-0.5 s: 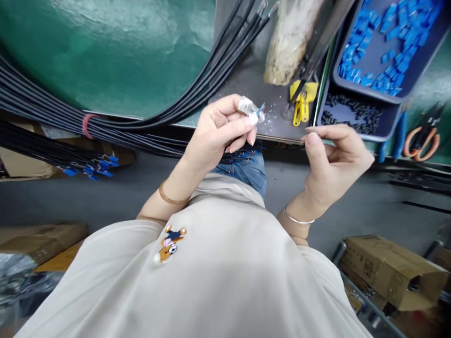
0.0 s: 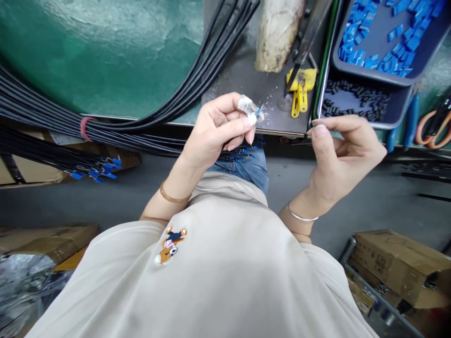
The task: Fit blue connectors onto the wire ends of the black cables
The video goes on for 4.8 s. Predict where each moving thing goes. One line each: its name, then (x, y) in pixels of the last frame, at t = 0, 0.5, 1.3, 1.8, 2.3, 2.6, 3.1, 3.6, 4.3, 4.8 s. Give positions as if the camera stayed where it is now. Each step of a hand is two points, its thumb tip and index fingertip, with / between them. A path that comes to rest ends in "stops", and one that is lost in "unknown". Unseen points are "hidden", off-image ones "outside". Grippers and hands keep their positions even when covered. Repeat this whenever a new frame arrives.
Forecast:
black cable with blue connector: (256, 114) (286, 126) (249, 145) (274, 167) (268, 168) (268, 168) hidden hidden hidden hidden
black cable with blue connector: hidden hidden hidden (266, 155) (272, 139) (273, 142) (253, 122) (265, 121) (263, 119) (264, 124)
thin silver solder wire: (321, 99) (324, 98) (335, 92) (332, 93) (320, 99) (320, 101) (323, 98) (312, 79) (298, 90) (300, 93)
left hand: (258, 115)/(249, 118) (280, 129)/(275, 126) (248, 150)/(251, 145) (274, 160)/(266, 158) (270, 142)/(261, 146) (271, 151)/(278, 142) (270, 130)/(266, 120) (277, 129)/(270, 129) (273, 109)/(262, 124) (280, 135)/(266, 134)
right hand: (316, 126)/(316, 122) (336, 128)/(333, 123) (354, 131)/(341, 131) (328, 137)/(327, 135) (297, 136)/(294, 133) (299, 131)/(297, 129) (346, 119)/(332, 123) (292, 117)/(289, 116) (280, 116)/(279, 108) (280, 126)/(276, 125)

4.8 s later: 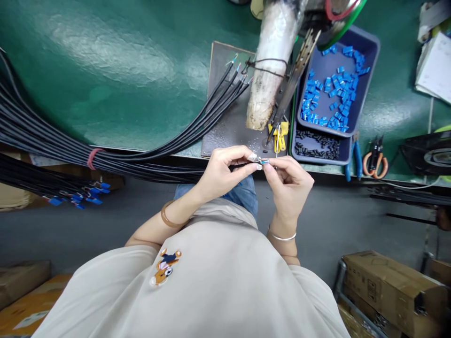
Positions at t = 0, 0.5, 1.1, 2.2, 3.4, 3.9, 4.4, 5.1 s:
black cable with blue connector: (254, 161) (255, 165) (252, 164) (268, 186) (252, 151) (262, 154) (260, 147) (261, 145)
thin silver solder wire: (278, 143) (283, 144) (283, 143) (317, 151) (313, 103) (284, 137) (284, 138) (281, 133)
left hand: (266, 171)/(255, 168) (264, 169)/(260, 171) (259, 172)/(253, 171) (270, 192)/(270, 193) (265, 158)/(256, 156) (266, 159)/(258, 161) (264, 150)/(257, 155) (265, 147)/(258, 151)
right hand: (265, 163)/(262, 162) (269, 167)/(264, 165) (266, 163)/(263, 162) (330, 183)/(344, 172) (334, 119)/(340, 127) (275, 164)/(273, 163) (270, 161)/(269, 162) (269, 158)/(267, 157)

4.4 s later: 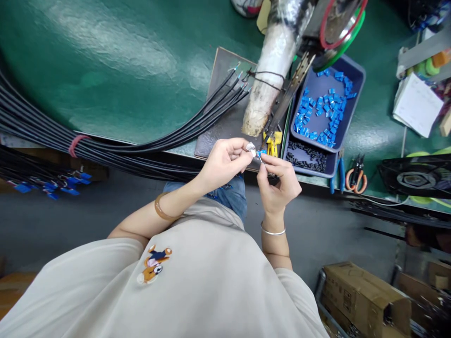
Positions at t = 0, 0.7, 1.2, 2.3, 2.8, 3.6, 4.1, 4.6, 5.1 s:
black cable with blue connector: (254, 153) (255, 151) (254, 152) (254, 153) (255, 151) (251, 164) (251, 161) (255, 155) (254, 153)
left hand: (257, 156)/(251, 160) (259, 153)/(252, 157) (254, 156)/(250, 160) (253, 159)/(250, 159) (256, 158)/(251, 156) (257, 170)/(249, 175) (253, 164)/(247, 166) (253, 159)/(254, 163) (255, 157)/(254, 162)

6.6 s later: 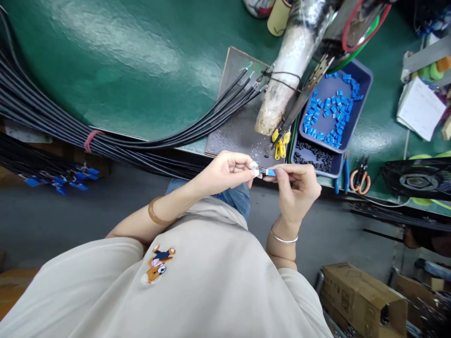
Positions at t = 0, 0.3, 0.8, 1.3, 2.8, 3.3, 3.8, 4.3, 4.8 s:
black cable with blue connector: (259, 172) (258, 168) (259, 166) (257, 163) (264, 163) (262, 167) (262, 168) (262, 171) (262, 173)
thin silver solder wire: (286, 150) (286, 152) (287, 152) (305, 139) (291, 149) stops
left hand: (261, 175)/(254, 179) (262, 172)/(255, 175) (264, 174)/(257, 176) (263, 167)/(255, 170) (265, 168)/(262, 163) (265, 173)/(260, 173) (264, 175)/(261, 174) stops
right hand: (281, 169)/(282, 172) (274, 170)/(271, 170) (267, 172)/(265, 174) (269, 157)/(265, 156) (282, 165)/(281, 162) (271, 169)/(268, 167) (271, 171)/(267, 170) (271, 172)/(269, 172) (271, 178)/(267, 178)

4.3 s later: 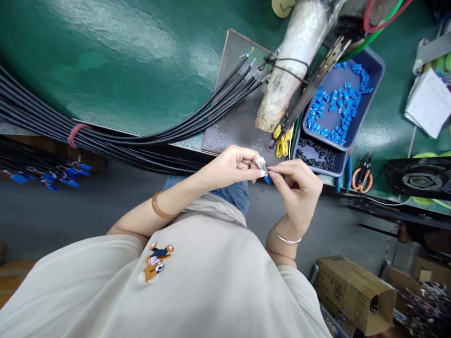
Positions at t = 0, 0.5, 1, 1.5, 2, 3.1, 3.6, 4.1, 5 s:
black cable with blue connector: (262, 170) (262, 172) (259, 173) (263, 155) (266, 149) (265, 151) (262, 157) (262, 160) (258, 171)
thin silver solder wire: (291, 146) (293, 146) (294, 145) (287, 146) (289, 138) (286, 139) (280, 145) (284, 147) (290, 144)
left hand: (267, 178)/(262, 176) (266, 180)/(261, 177) (265, 181)/(260, 179) (268, 157)/(262, 159) (271, 153)/(267, 151) (269, 154)/(264, 154) (264, 160)/(260, 157) (264, 165)/(259, 162) (264, 177)/(257, 173)
right hand: (272, 171)/(269, 172) (271, 178)/(267, 178) (269, 179)/(267, 181) (286, 165)/(291, 162) (274, 157)/(275, 159) (274, 158)/(274, 162) (269, 170)/(271, 171) (278, 170)/(279, 170) (267, 173)/(265, 172)

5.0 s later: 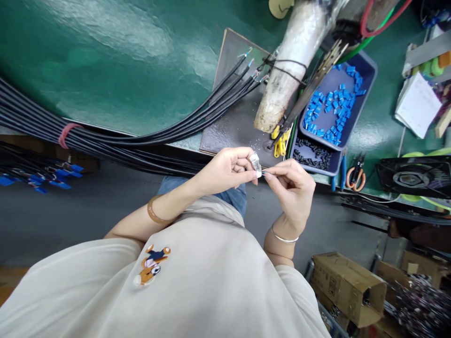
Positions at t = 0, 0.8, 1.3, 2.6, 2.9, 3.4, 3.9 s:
black cable with blue connector: (257, 171) (261, 169) (259, 167) (252, 195) (257, 162) (261, 170) (261, 165)
thin silver solder wire: (288, 145) (290, 149) (292, 150) (304, 132) (295, 130) (285, 150) (289, 153)
left hand: (263, 177)/(256, 174) (264, 176)/(259, 174) (260, 173)/(257, 172) (262, 201)/(262, 204) (262, 165)/(256, 165) (264, 172)/(258, 173) (265, 168)/(258, 168)
right hand: (265, 173)/(263, 173) (268, 174)/(269, 175) (267, 176)/(266, 175) (274, 154)/(272, 152) (271, 148)/(268, 151) (278, 170)/(273, 163) (282, 168)/(281, 165)

